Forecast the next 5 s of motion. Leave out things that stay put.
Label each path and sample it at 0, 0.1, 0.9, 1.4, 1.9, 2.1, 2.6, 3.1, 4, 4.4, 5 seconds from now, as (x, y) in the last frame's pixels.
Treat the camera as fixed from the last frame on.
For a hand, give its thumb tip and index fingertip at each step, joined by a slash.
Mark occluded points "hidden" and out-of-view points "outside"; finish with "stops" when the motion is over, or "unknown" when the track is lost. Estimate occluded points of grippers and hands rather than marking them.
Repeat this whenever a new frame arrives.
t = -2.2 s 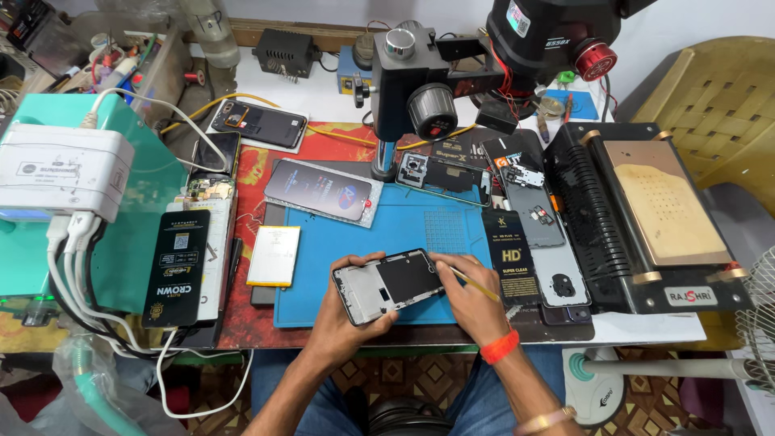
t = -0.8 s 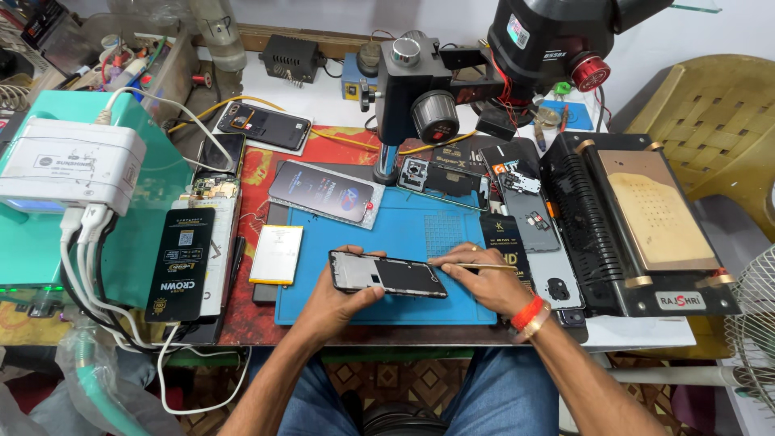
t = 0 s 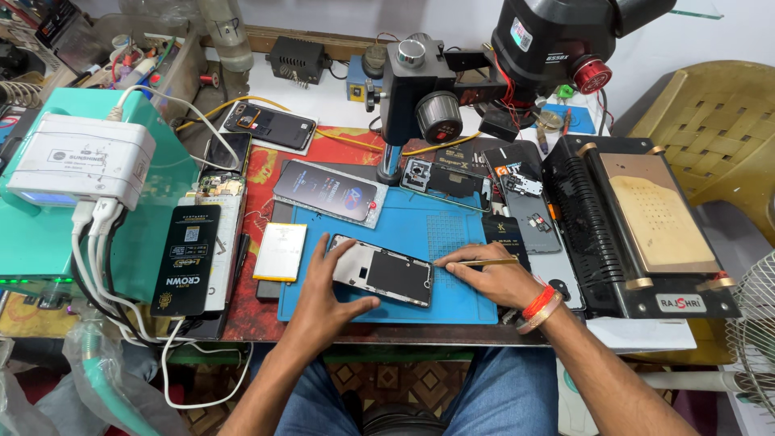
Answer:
black and silver phone frame: (381, 271) (381, 270) (396, 280) (396, 280) (398, 279) (398, 280) stops
gold metal tweezers: (480, 263) (480, 263) (498, 241) (447, 250) (446, 264) (460, 256) (514, 240) (503, 270) (502, 286) (501, 286) (501, 280)
left hand: (375, 306)/(351, 238) (375, 309)/(370, 255) (388, 308)/(389, 293) (388, 309)/(389, 294) (392, 304)/(390, 293) stops
right hand: (450, 268)/(440, 266) (449, 268)/(439, 266) (480, 244)/(470, 263) (448, 266)/(460, 267) (453, 278)/(464, 278) (466, 272)/(469, 272) (498, 245)/(489, 274) (474, 269)/(469, 263) (470, 285)/(464, 278) stops

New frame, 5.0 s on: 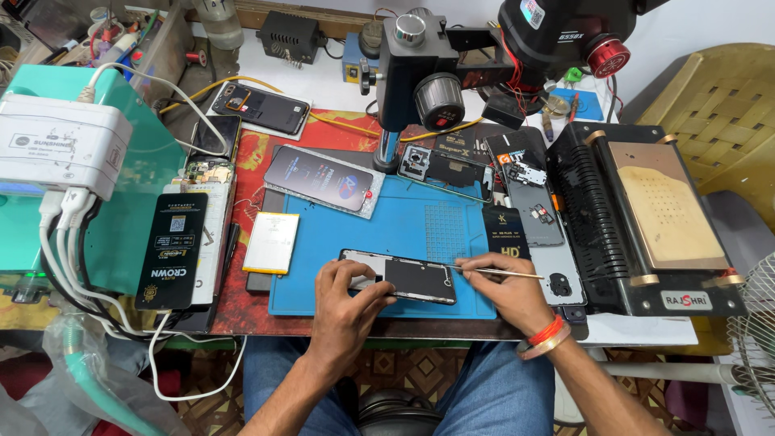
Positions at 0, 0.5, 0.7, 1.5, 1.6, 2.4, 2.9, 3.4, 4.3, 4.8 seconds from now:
gold metal tweezers: (500, 271) (487, 264) (496, 267) (484, 258) (491, 259) (486, 258) (463, 251) (443, 244) (471, 249) (480, 267)
left hand: (390, 299)/(388, 288) (392, 295)/(387, 283) (393, 296)/(389, 284) (392, 296)/(389, 283) (394, 295)/(391, 282) (391, 295)/(388, 281) (391, 294)/(388, 281) (392, 295)/(389, 281) (399, 307)/(396, 294) (400, 314)/(399, 300)
right hand: (467, 275)/(460, 267) (458, 271)/(447, 264) (463, 271)/(451, 264) (453, 269)/(439, 260) (461, 270)/(446, 261) (458, 269)/(445, 263) (432, 264)/(422, 256) (417, 260)/(407, 253) (436, 255)/(425, 248) (452, 271)/(447, 265)

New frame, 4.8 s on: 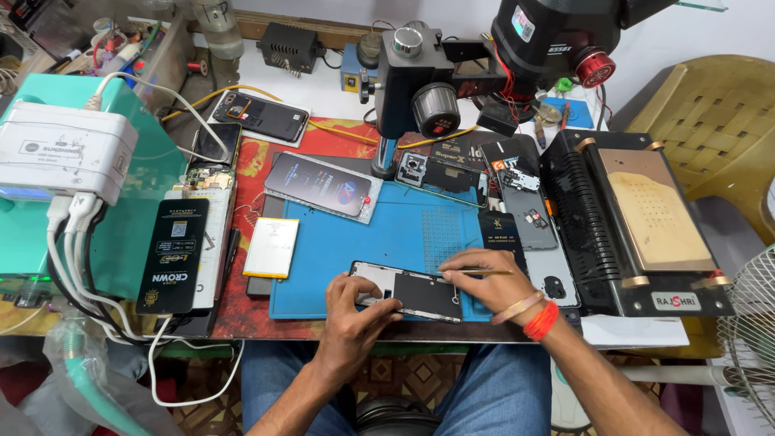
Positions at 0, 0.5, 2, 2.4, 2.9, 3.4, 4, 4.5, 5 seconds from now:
gold metal tweezers: (476, 271) (510, 289) (499, 288) (489, 280) (486, 277) (482, 273) (486, 282) (483, 287) (483, 288)
right hand: (449, 276)/(444, 269) (478, 287)/(473, 281) (469, 288)/(462, 278) (460, 285)/(451, 275) (456, 281)/(448, 271) (447, 283)/(440, 275) (453, 288)/(449, 280) stops

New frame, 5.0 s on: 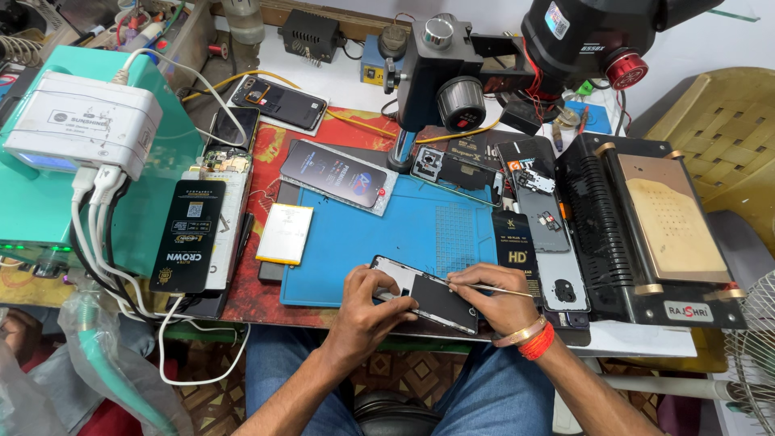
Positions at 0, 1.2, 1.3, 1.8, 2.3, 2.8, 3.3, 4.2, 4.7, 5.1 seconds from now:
black and silver phone frame: (421, 294) (420, 290) (419, 290) (417, 287) (416, 286) (418, 286) (412, 281) (387, 231) (386, 254) (385, 277)
gold metal tweezers: (490, 288) (471, 273) (464, 270) (483, 258) (423, 243) (452, 229) (475, 229) (454, 259) (471, 251) (465, 235)
left hand: (414, 319)/(412, 304) (410, 313)/(409, 298) (410, 314)/(408, 298) (407, 312)/(406, 298) (406, 312)/(407, 297) (407, 311)/(408, 296) (393, 281)/(393, 271) (335, 232)/(416, 222) (369, 271)/(323, 219) (394, 297)/(419, 278)
right hand: (457, 287)/(454, 282) (440, 277)/(436, 269) (434, 276)/(430, 267) (454, 270)/(452, 267) (414, 265)/(426, 258) (454, 236)/(459, 233) (464, 240)/(468, 243) (416, 285)/(416, 276) (446, 271)/(443, 283) (455, 250)/(447, 267)

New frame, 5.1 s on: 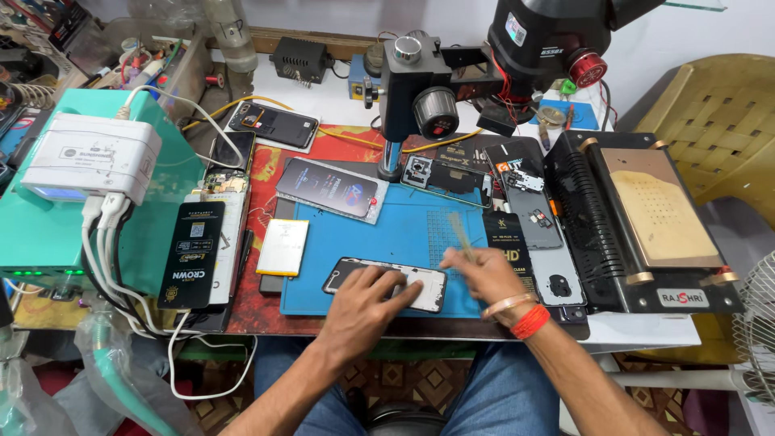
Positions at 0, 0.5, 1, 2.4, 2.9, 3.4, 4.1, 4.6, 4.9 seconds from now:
black and silver phone frame: (385, 285) (382, 297) (384, 298) (392, 310) stops
gold metal tweezers: (463, 239) (500, 246) (489, 272) (478, 322) (486, 329) (483, 326) (475, 319) (485, 322) (484, 323)
left hand: (396, 304)/(419, 283) (393, 316)/(422, 276) (405, 333)/(419, 279) (423, 335)/(405, 276) (424, 338)/(404, 282) (422, 340)/(402, 284) (415, 330)/(404, 287) stops
right hand: (453, 254)/(447, 271) (476, 245)/(468, 247) (460, 269)/(458, 262) (454, 308)/(449, 297) (459, 313)/(454, 299) (456, 312)/(452, 299) (446, 302)/(441, 291) (455, 307)/(450, 297) (455, 307)/(449, 297)

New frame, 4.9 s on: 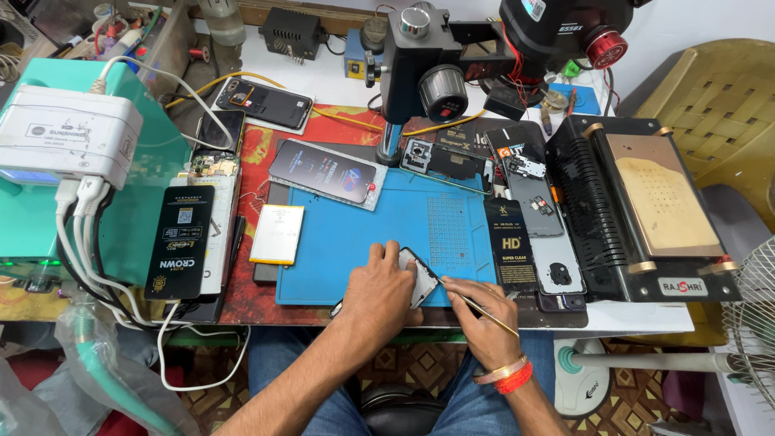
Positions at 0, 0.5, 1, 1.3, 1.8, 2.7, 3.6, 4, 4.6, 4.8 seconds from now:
gold metal tweezers: (481, 310) (472, 302) (484, 311) (483, 313) (483, 313) (478, 317) (466, 302) (468, 305) (459, 296) (462, 301)
right hand: (452, 294)/(446, 284) (446, 288)/(439, 277) (453, 295)/(446, 283) (452, 295)/(446, 284) (453, 296)/(446, 284) (450, 298)/(438, 282) (442, 286)/(433, 274) (439, 282)/(429, 269) stops

